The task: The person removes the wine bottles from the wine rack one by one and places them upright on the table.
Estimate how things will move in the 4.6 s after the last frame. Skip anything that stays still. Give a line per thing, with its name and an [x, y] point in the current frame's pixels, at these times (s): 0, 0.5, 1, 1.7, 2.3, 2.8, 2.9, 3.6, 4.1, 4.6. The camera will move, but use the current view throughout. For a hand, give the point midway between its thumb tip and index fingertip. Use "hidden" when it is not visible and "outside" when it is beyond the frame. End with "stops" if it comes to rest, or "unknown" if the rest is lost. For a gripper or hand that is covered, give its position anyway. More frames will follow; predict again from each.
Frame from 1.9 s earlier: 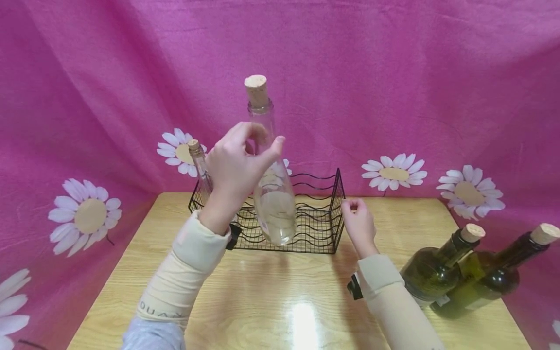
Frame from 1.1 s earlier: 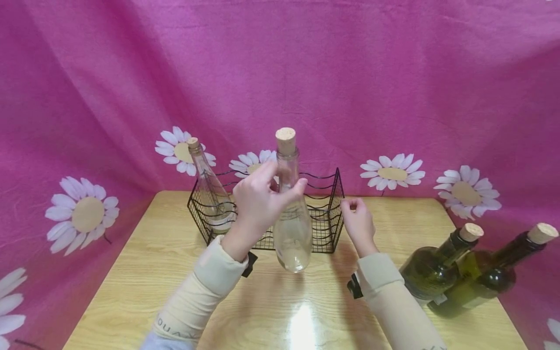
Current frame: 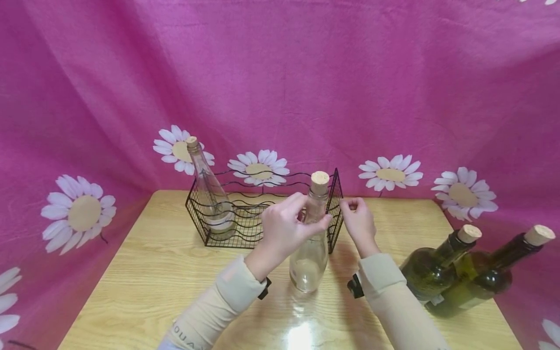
clear glass bottle with large cork: [311, 247] [319, 253] [325, 257] [339, 262] [354, 267] [367, 272] [368, 272] [372, 273] stops
left hand: [325, 210] [334, 218] [343, 224] [358, 233] [375, 238] [389, 245] [390, 247] [394, 246] [397, 244] [386, 235]
right hand: [345, 201] [347, 201] [355, 208] [394, 235] [469, 262] [477, 262] [475, 261] [466, 261] [461, 262] [457, 264]

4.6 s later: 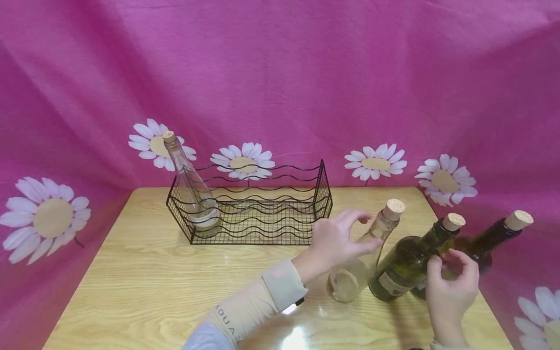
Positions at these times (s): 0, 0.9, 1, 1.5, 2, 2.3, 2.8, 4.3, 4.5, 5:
left hand: [374, 227] [245, 187] [233, 182] [189, 165] [180, 152] [184, 152] [188, 155] [192, 156] stops
right hand: [441, 251] [431, 240] [431, 240] [431, 241] [431, 241] [431, 241] [432, 241] [432, 242] [433, 242] [413, 242]

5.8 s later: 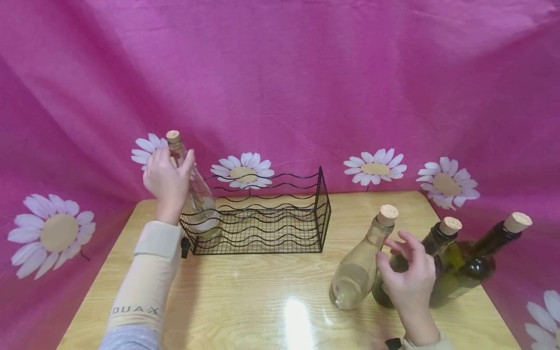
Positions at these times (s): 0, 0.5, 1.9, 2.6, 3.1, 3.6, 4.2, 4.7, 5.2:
clear glass bottle with small cork: [197, 194] [196, 189] [194, 182] [195, 177] [192, 173] [191, 164] [195, 160] [201, 170] [202, 178]
left hand: [192, 154] [191, 150] [187, 139] [187, 134] [184, 130] [181, 121] [180, 110] [186, 112] [187, 122]

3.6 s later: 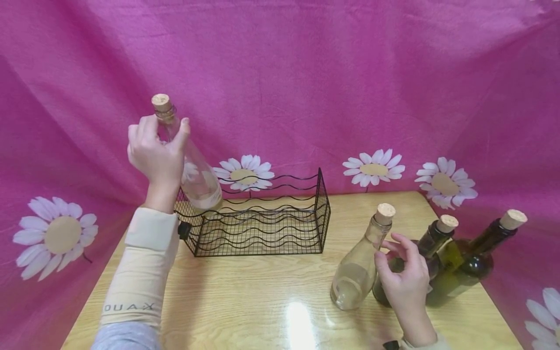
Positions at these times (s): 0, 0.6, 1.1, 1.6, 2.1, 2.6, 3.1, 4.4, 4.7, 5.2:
clear glass bottle with small cork: [193, 167] [198, 163] [205, 173] [206, 181] [213, 187] [219, 201] [235, 221] [271, 251] [276, 259] [281, 257]
left hand: [184, 124] [183, 114] [189, 116] [190, 126] [198, 130] [212, 143] [240, 166] [272, 210] [275, 217] [267, 212]
right hand: [385, 239] [384, 239] [382, 239] [383, 239] [384, 239] [390, 242] [321, 246] [270, 225] [275, 230] [279, 233]

